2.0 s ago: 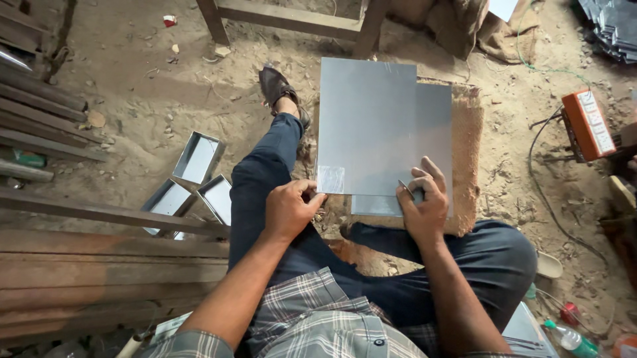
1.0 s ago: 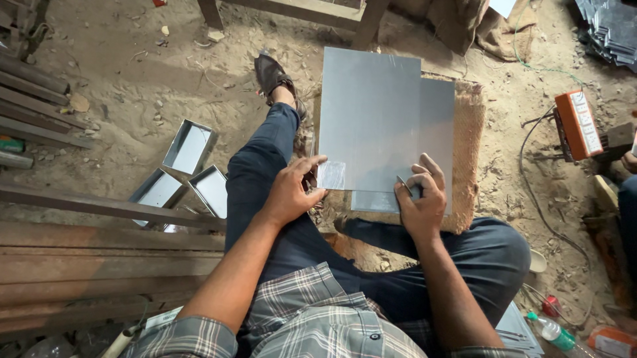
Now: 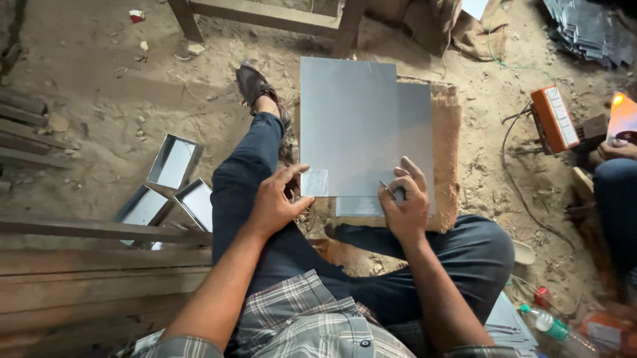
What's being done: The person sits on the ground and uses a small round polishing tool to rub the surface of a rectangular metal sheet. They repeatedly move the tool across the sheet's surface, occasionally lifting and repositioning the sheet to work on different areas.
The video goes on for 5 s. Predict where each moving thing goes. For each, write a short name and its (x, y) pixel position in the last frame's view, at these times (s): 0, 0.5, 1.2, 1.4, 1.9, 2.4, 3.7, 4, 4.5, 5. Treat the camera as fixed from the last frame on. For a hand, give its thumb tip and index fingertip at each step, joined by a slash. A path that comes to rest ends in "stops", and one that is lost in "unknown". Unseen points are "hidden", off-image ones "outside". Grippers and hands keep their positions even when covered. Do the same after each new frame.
large rectangular metal sheet: (348, 127) (350, 129) (311, 117) (308, 123) (303, 132) (315, 134) (332, 114) (297, 137) (299, 129) (302, 132)
small square metal piece: (315, 183) (315, 182) (279, 183) (278, 185) (277, 194) (289, 193) (303, 178) (273, 192) stops
small round polishing disc: (386, 188) (391, 189) (461, 204) (487, 209) (570, 226) (450, 220) (529, 207) (596, 231) (452, 217) (454, 218)
left hand: (311, 198)/(306, 166) (312, 199)/(308, 166) (277, 200)/(268, 163) (271, 199)/(265, 170) (279, 176)/(276, 172) (277, 167)/(279, 165) (301, 169)/(302, 173) (287, 173)/(286, 173) (285, 175)/(284, 166) (283, 177)/(282, 160)
right hand: (382, 189)/(389, 190) (387, 190)/(392, 190) outside outside (562, 236)/(564, 223) (440, 222)/(445, 222) (514, 198)/(525, 196) (586, 216)/(608, 232) (445, 218)/(446, 216) (447, 217)/(449, 218)

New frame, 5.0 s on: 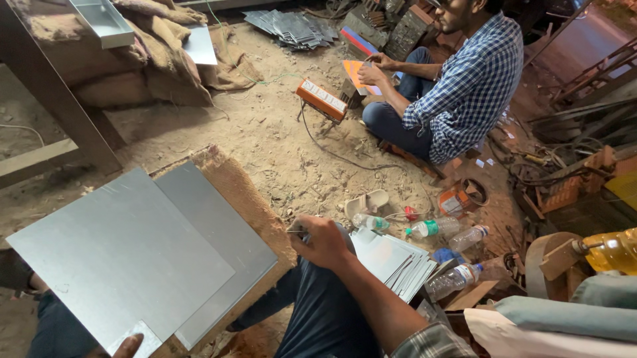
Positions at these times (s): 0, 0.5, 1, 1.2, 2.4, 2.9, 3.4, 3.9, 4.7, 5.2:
large rectangular metal sheet: (119, 264) (124, 261) (117, 261) (118, 258) (104, 252) (133, 251) (129, 251) (116, 250) (109, 255) (112, 253)
small square metal piece: (139, 341) (143, 341) (136, 339) (138, 336) (128, 331) (141, 328) (138, 328) (134, 330) (127, 335) (130, 334)
small round polishing disc: (296, 232) (296, 229) (295, 229) (297, 226) (305, 335) hidden hidden hidden (389, 223) (390, 223)
left hand: (133, 323)/(121, 305) (133, 327)/(128, 311) (129, 327)/(130, 312) (131, 331)/(127, 314) (133, 328)/(135, 315) (136, 331)/(142, 325) (131, 325)/(137, 319) (128, 326)/(133, 322) (123, 330)/(126, 327) (127, 327)/(128, 334)
right hand: (290, 236)/(292, 234) (292, 237)/(294, 232) (290, 236)/(292, 230) (290, 234)/(292, 229) (307, 317)/(312, 316) (312, 279)/(310, 282) (397, 232)/(387, 237) (579, 229)/(595, 250) (391, 219)/(397, 219) (390, 218)/(394, 223)

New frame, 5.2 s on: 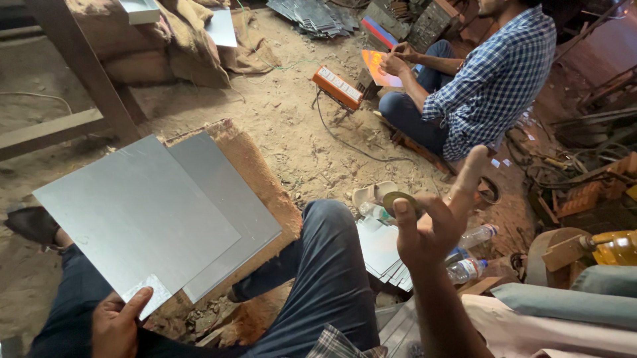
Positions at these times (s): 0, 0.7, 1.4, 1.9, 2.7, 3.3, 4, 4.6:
large rectangular metal sheet: (137, 220) (141, 220) (143, 218) (144, 223) (140, 222) (126, 225) (166, 210) (152, 217)
small square metal piece: (148, 295) (153, 294) (153, 293) (154, 297) (147, 297) (138, 299) (162, 280) (163, 285)
small round polishing disc: (400, 205) (487, 183) (470, 188) (460, 190) (302, 246) (298, 246) (240, 242) (188, 239)
left hand: (146, 289)/(147, 296) (150, 288)/(153, 288) (149, 289)/(152, 291) (150, 293)/(151, 300) (141, 294)/(144, 290) (130, 293)/(134, 291) (157, 279)/(161, 277) (153, 281)/(149, 272)
right hand: (401, 199)/(404, 206) (488, 171)/(479, 184) (485, 177)/(464, 186) (478, 178)/(456, 188) (292, 251)/(295, 239) (289, 251)/(294, 242) (312, 212)/(317, 219) (186, 239)/(196, 239)

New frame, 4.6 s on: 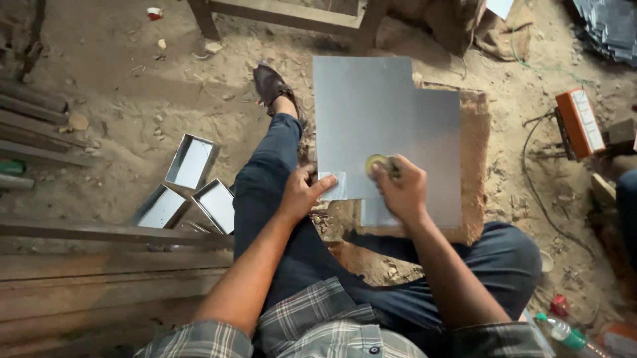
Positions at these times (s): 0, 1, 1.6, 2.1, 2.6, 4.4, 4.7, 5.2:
large rectangular metal sheet: (364, 127) (361, 120) (362, 120) (365, 122) (328, 115) (327, 107) stops
small square metal piece: (333, 186) (329, 179) (329, 180) (330, 179) (300, 178) (295, 165) (290, 165) (293, 172)
small round polishing disc: (377, 166) (386, 163) (386, 163) (388, 162) (548, 196) hidden hidden (502, 219)
left hand: (332, 178)/(328, 168) (323, 194)/(323, 161) (323, 194)/(322, 162) (330, 200)/(317, 155) (300, 175)/(301, 182) (294, 174)/(297, 173) (303, 175)/(307, 175) (294, 178)/(297, 179)
right hand: (377, 165)/(383, 171) (383, 159)/(385, 164) (383, 160)/(385, 164) (386, 161)/(386, 164) (561, 191)/(557, 187) outside (586, 253)/(584, 236) (498, 211)/(492, 210)

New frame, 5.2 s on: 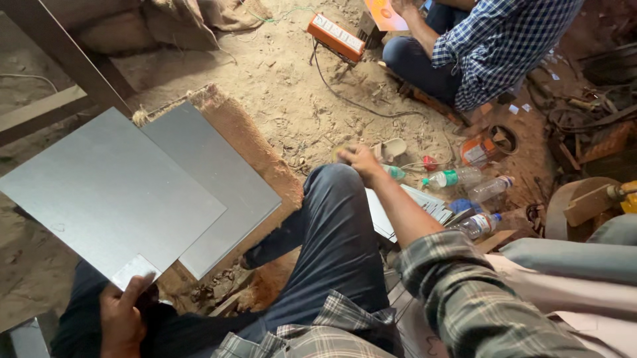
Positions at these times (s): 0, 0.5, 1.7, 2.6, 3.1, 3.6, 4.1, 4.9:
large rectangular metal sheet: (111, 196) (116, 195) (119, 196) (110, 196) (112, 201) (109, 202) (110, 209) (136, 184)
small square metal piece: (135, 273) (139, 273) (142, 269) (132, 273) (131, 278) (129, 281) (134, 284) (148, 259)
left hand: (140, 278)/(148, 275) (147, 280)/(153, 275) (143, 270)/(152, 268) (139, 265)/(146, 263) (143, 272)/(147, 245) (139, 271)/(136, 253) (159, 279)/(169, 242) (158, 261)/(160, 256)
right hand: (336, 151)/(334, 153) (332, 174)/(328, 170) (339, 171)/(333, 171) (345, 180)/(336, 179) (336, 176)/(328, 175) (330, 174)/(321, 175) (340, 183)/(331, 180) (357, 134)/(359, 137)

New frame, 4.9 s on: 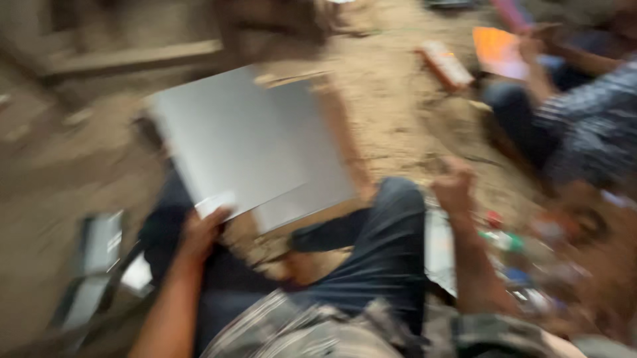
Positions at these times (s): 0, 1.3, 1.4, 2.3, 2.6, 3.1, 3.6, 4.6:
small square metal piece: (217, 206) (231, 199) (234, 199) (233, 202) (237, 198) stops
small round polishing disc: hidden (249, 195) (251, 198) (242, 196) (240, 174) (235, 171) (237, 173) hidden
left hand: (224, 211)/(226, 207) (231, 194)/(241, 196) (232, 194)/(242, 197) (231, 194)/(241, 193) (234, 194)/(244, 197) stops
right hand: (439, 158)/(438, 161) (246, 194)/(259, 200) (245, 196)/(258, 202) (236, 193)/(244, 195) (233, 173)/(245, 178) (227, 170)/(243, 174) (233, 172)/(242, 172) (206, 190)/(210, 186)

